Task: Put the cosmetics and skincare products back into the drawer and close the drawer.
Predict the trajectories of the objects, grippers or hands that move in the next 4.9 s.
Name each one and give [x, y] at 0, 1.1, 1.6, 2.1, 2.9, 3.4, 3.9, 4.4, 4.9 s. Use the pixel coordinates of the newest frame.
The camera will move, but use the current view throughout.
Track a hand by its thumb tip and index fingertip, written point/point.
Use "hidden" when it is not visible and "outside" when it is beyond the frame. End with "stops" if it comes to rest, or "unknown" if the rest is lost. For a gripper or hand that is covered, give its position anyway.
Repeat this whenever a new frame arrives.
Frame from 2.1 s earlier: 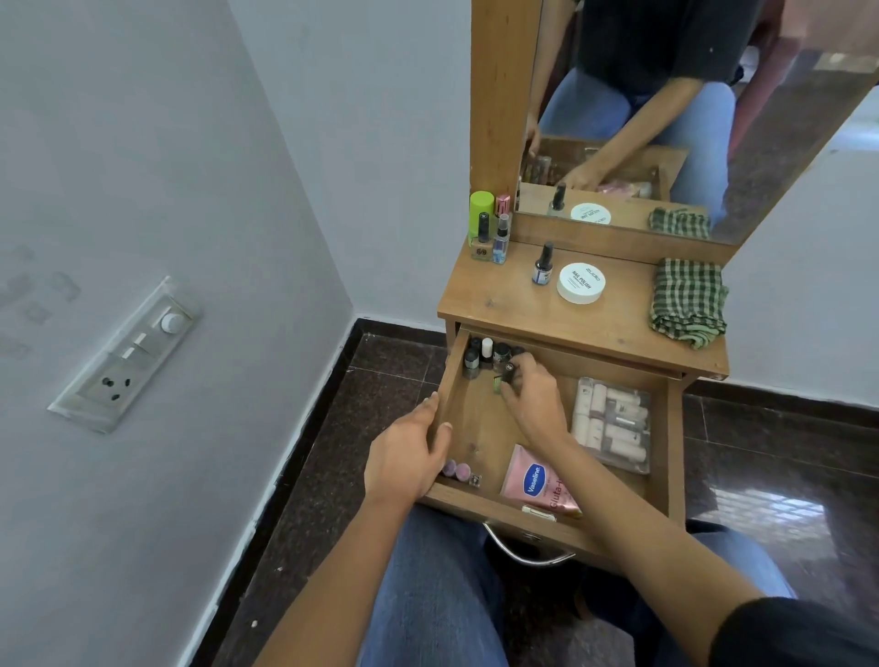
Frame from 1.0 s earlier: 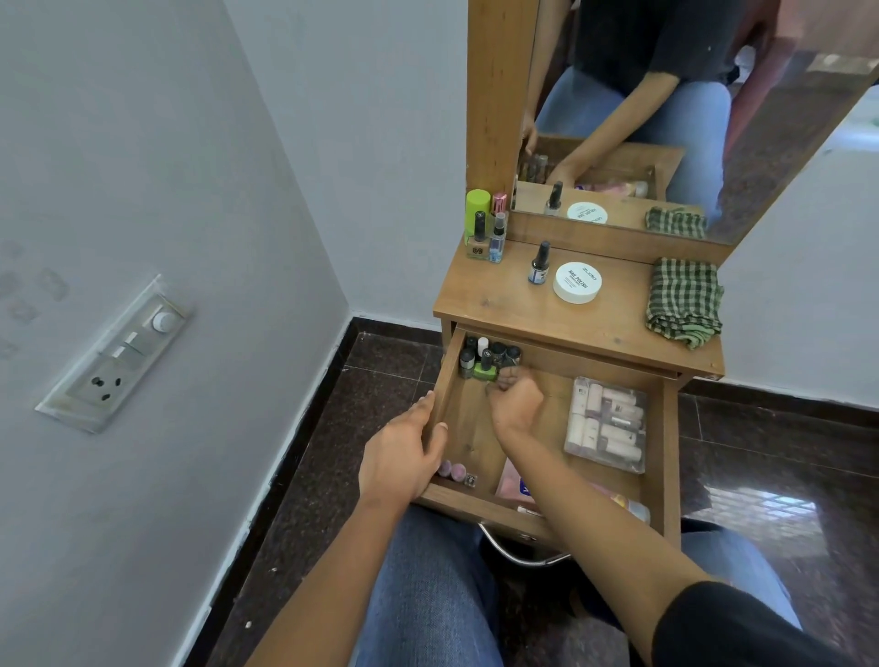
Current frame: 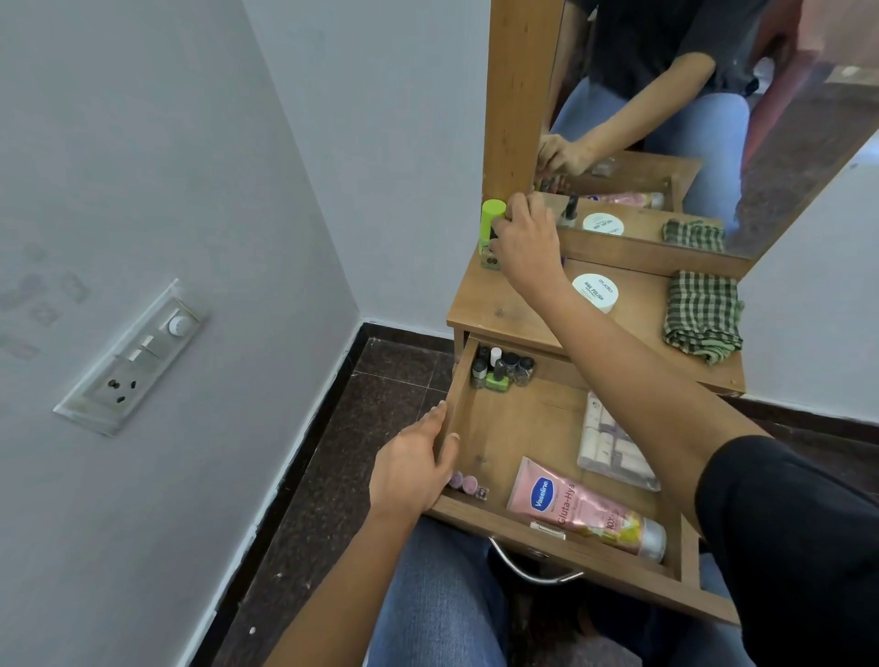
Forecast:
square clear nail polish bottle: [490, 252] [532, 385] [525, 384] stops
round black-capped nail polish bottle: [554, 276] [554, 276] [554, 276] [554, 276] [554, 277] [548, 317] [551, 388] [548, 385] [546, 382]
right hand: [515, 253]/[513, 250] [532, 387]/[535, 373] [529, 403]/[537, 390] [522, 401]/[531, 392] [562, 273]/[565, 253] [540, 323]/[544, 318] [545, 398]/[557, 385] stops

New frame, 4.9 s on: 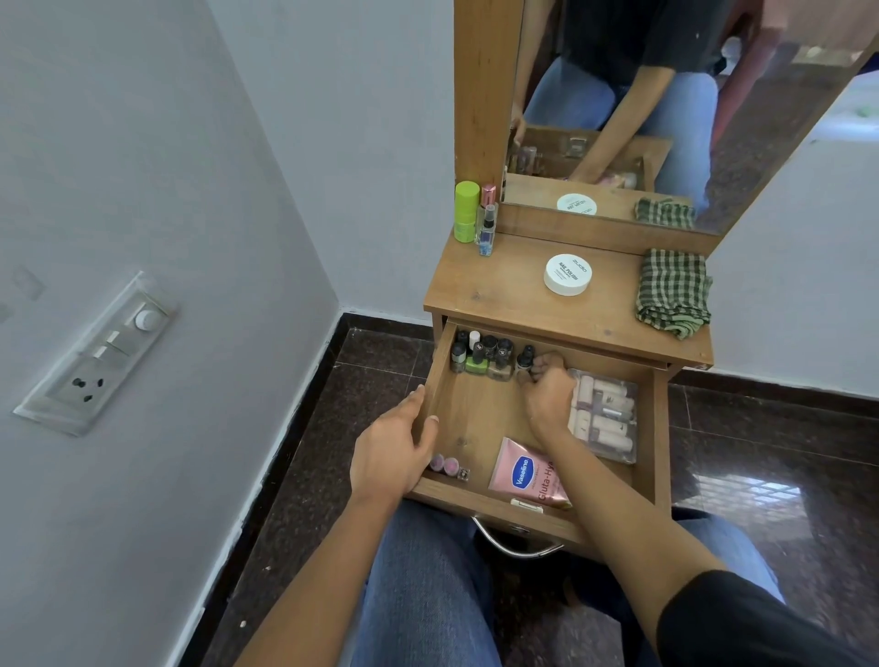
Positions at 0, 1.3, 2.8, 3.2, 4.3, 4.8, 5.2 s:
small blue-labelled bottle: [486, 237] [482, 237] [476, 350] [457, 426] [435, 423] stops
left hand: [428, 411]/[418, 378] [428, 410]/[417, 379] [424, 410]/[417, 380] [408, 410]/[410, 381] [408, 411]/[412, 378] [418, 410]/[417, 380] [418, 411]/[418, 379]
right hand: [522, 376]/[532, 366] [483, 214]/[501, 211] [473, 368]/[475, 352] [457, 447]/[458, 423] [464, 409]/[452, 389] [501, 226]/[515, 198] [484, 230]/[498, 217]

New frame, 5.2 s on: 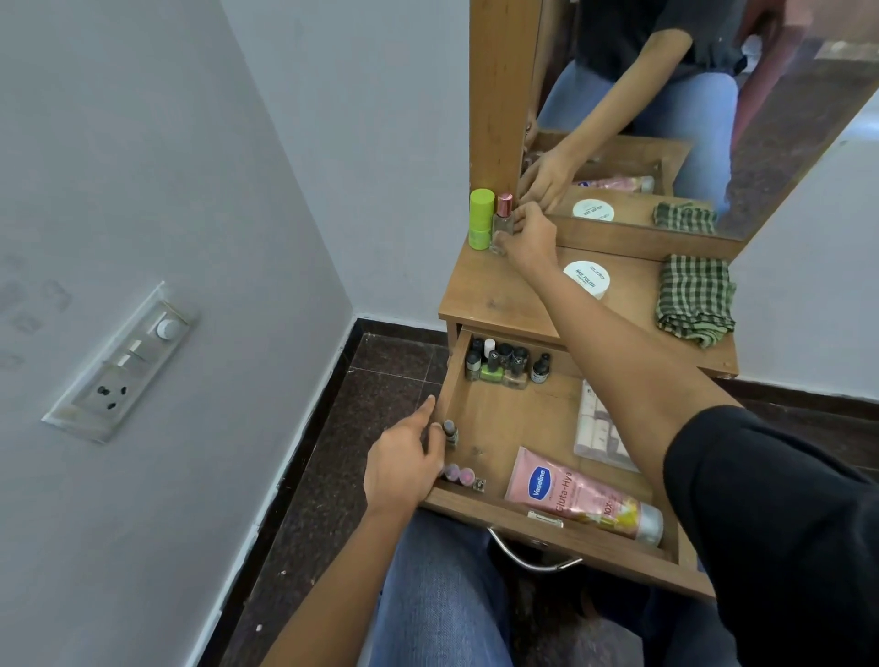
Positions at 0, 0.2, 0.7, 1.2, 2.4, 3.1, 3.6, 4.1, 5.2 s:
clear perfume bottle with pink cap: [501, 224] [511, 242] [470, 415] [461, 414] stops
lime green cylindrical bottle: [481, 219] [481, 219] [481, 219] [481, 219] [481, 219] [485, 227] [570, 355] [569, 384] [575, 375]
right hand: [499, 238]/[513, 225] [513, 252]/[523, 238] [477, 431]/[481, 412] [460, 455]/[466, 407] [508, 234]/[497, 184] [483, 217]/[488, 191] [561, 333]/[584, 325] [558, 388]/[578, 369] [565, 414]/[600, 388]

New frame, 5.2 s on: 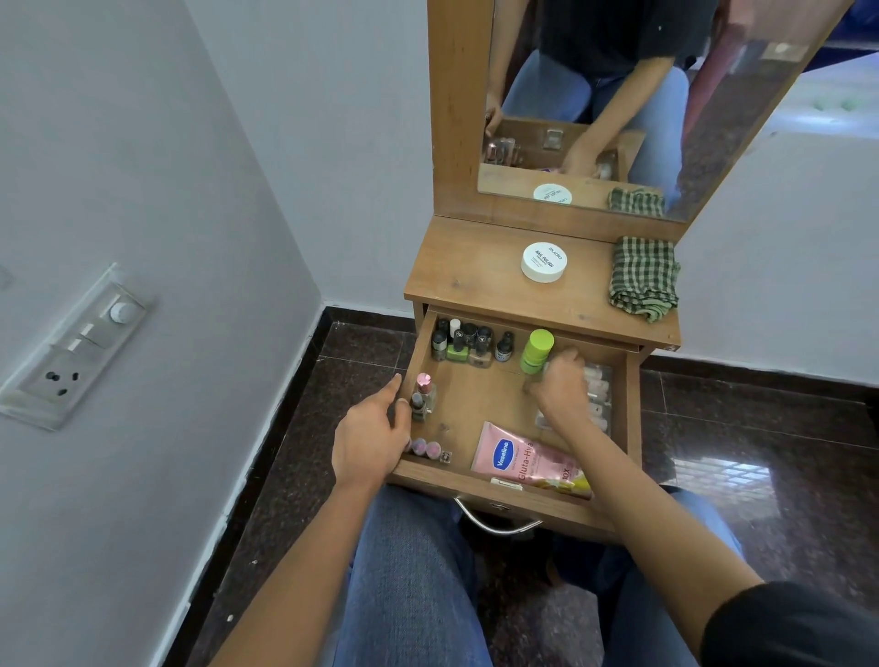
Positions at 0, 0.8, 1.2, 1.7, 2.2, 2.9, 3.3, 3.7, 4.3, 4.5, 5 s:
round white cream jar: [544, 261] [543, 260] [498, 352] [474, 393] [446, 375] stops
right hand: [528, 388]/[560, 363] [525, 271]/[569, 257] [483, 378]/[508, 330] [478, 421]/[485, 378] [475, 391]/[459, 367] [460, 403]/[456, 373] [423, 422]/[432, 386] [424, 424]/[432, 389] [463, 394]/[462, 363] [459, 390]/[459, 366] [462, 389]/[469, 366]

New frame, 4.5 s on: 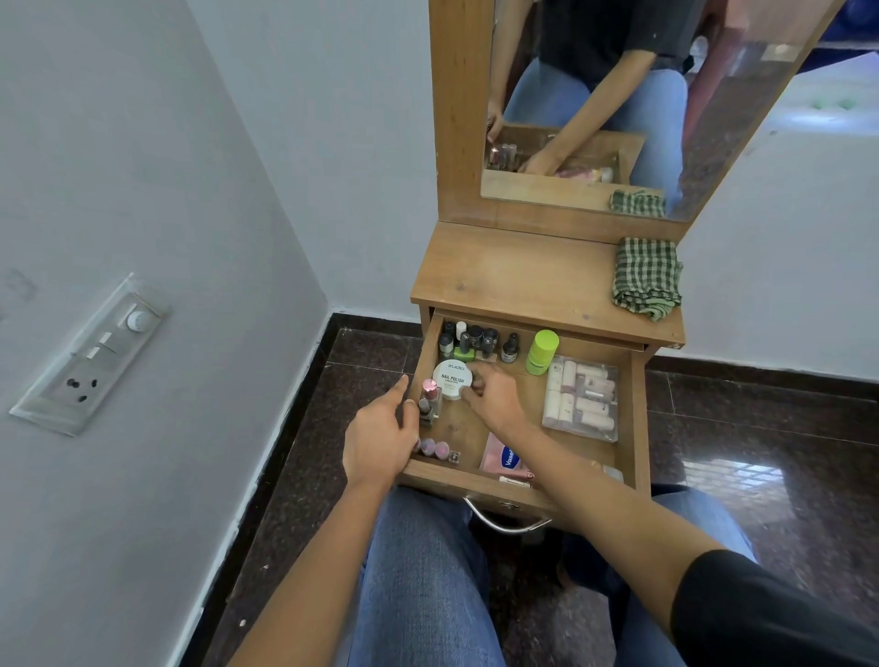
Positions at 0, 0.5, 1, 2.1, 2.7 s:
wooden drawer with metal handle: [529, 417] [529, 417] [529, 417] [540, 363] [532, 342]
left hand: [407, 396]/[404, 371] [407, 397]/[404, 372] [413, 395]/[407, 367] [478, 335]/[452, 296] [501, 307]/[474, 270]
right hand: [465, 392]/[465, 368] [468, 390]/[474, 367] [550, 428]/[554, 404] [557, 372]/[576, 325] [594, 346]/[596, 297]

